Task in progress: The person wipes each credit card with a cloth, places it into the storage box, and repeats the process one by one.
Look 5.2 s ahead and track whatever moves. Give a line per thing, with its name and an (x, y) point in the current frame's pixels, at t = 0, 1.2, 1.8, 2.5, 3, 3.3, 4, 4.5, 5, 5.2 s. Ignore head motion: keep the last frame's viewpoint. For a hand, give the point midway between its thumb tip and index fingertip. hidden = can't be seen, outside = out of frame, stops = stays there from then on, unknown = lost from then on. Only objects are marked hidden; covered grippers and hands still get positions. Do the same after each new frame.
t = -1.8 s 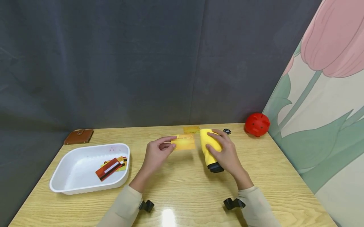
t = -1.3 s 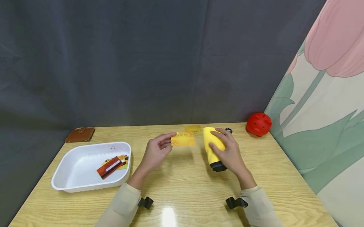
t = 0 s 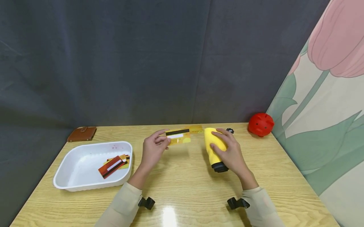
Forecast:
yellow credit card: (178, 136) (187, 145) (183, 147) (190, 144) (170, 141) (138, 142) (111, 151) (117, 154) stops
folded yellow and black cloth: (216, 149) (202, 155) (197, 158) (212, 150) (218, 147) stops
left hand: (174, 135) (188, 145) (189, 146) (187, 144) (165, 140) (133, 140) (106, 147) (113, 148) (114, 151) (113, 152)
right hand: (215, 140) (201, 146) (196, 149) (213, 140) (218, 138) stops

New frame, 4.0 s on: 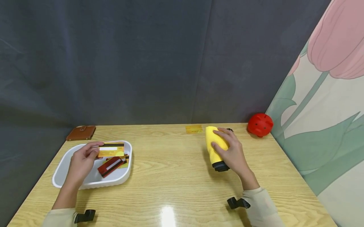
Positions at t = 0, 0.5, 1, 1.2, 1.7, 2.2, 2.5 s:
yellow credit card: (111, 150) (117, 153) (118, 154) (118, 155) (115, 167) stops
left hand: (106, 146) (113, 148) (113, 151) (113, 151) (113, 152) (159, 136) (183, 131)
right hand: (217, 139) (217, 139) (216, 139) (216, 139) (217, 139) (222, 137) (225, 136)

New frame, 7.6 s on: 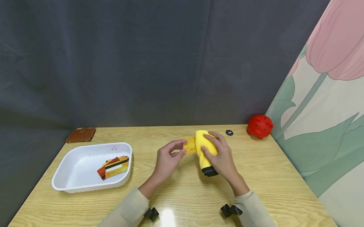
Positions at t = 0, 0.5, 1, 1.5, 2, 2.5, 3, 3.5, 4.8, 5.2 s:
yellow credit card: (191, 145) (188, 142) (187, 139) (184, 139) (182, 137) (182, 138) (184, 141) (185, 145) (180, 141) (146, 139)
folded yellow and black cloth: (206, 152) (216, 149) (216, 149) (217, 149) (217, 148) (216, 149) (213, 150) (199, 157) (221, 148) (222, 147)
left hand: (191, 146) (184, 143) (182, 141) (179, 140) (177, 138) (178, 138) (181, 142) (187, 145) (176, 142) (141, 140)
right hand: (207, 143) (217, 139) (217, 139) (217, 139) (217, 139) (217, 139) (213, 140) (199, 148) (223, 137) (224, 136)

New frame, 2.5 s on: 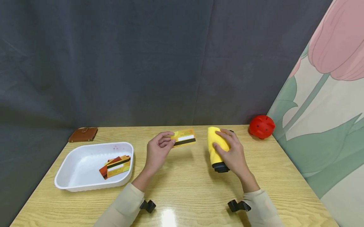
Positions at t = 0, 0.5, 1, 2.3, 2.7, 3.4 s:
yellow credit card: (183, 137) (185, 141) (187, 145) (182, 141) (147, 139) (111, 149)
folded yellow and black cloth: (218, 149) (214, 150) (201, 157) (222, 148) stops
left hand: (179, 138) (183, 142) (188, 145) (177, 141) (142, 139) (105, 146)
right hand: (218, 139) (215, 140) (200, 148) (224, 138) stops

